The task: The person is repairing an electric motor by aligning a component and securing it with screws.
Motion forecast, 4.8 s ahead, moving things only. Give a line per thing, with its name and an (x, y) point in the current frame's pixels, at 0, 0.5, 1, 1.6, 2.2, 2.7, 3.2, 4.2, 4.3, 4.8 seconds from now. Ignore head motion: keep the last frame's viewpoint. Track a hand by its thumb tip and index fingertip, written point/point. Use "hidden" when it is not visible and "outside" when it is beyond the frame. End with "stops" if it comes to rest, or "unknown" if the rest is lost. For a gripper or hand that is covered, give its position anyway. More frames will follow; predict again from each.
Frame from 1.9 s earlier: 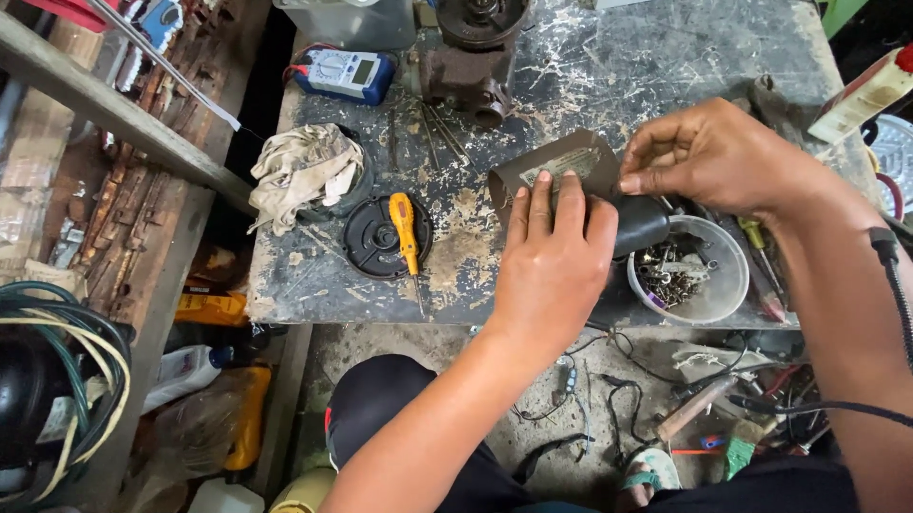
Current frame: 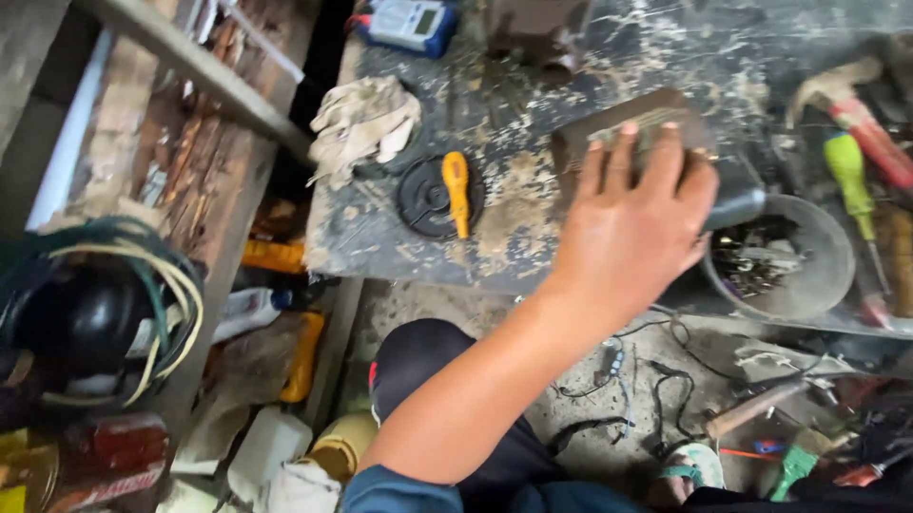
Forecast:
left hand: (706, 231)/(693, 162) (677, 172)/(692, 152) (693, 187)/(692, 163) (704, 235)/(704, 165) (686, 250)/(691, 171) (678, 208)/(688, 165) (679, 188)/(685, 165) (686, 194)/(692, 154) (684, 196)/(691, 157) (697, 215)/(675, 191)

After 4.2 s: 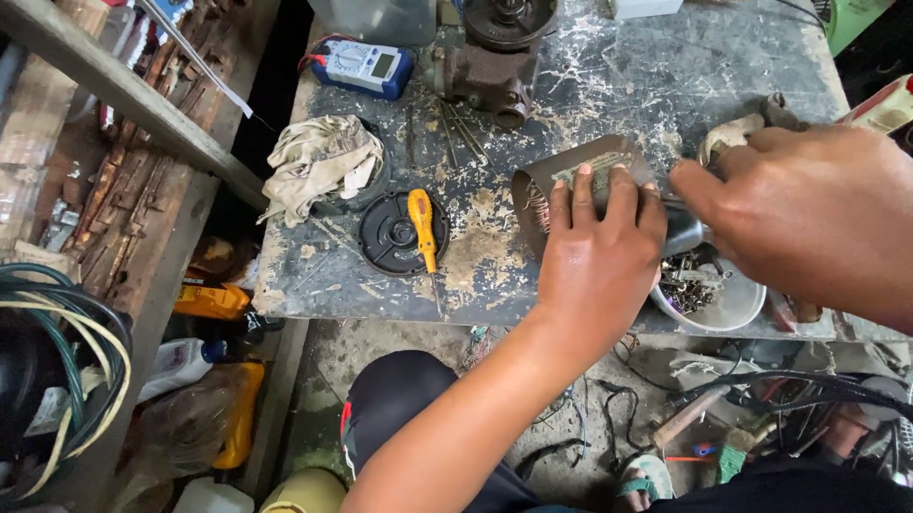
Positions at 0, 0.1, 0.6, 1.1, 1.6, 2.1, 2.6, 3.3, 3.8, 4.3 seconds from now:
black-handled screwdriver: hidden hidden (726, 203) (719, 204) (710, 202) (709, 204) (712, 213) (747, 204) (804, 274) (822, 277)
left hand: (641, 224)/(642, 189) (639, 226)/(642, 192) (653, 241)/(634, 222) (647, 248)/(646, 231) (652, 247)/(645, 229) (670, 259)/(650, 227) (670, 258)/(650, 230) (679, 268)/(657, 218) (722, 313)/(720, 276) (697, 338)/(718, 310)
right hand: (727, 191)/(722, 190) (754, 237)/(698, 179) (738, 216)/(773, 230) (724, 222)/(747, 206) (759, 235)/(738, 196) (753, 236)/(751, 216) (734, 225)/(763, 233) (758, 223)/(759, 210) (799, 290)/(830, 264) (829, 295)/(849, 275)

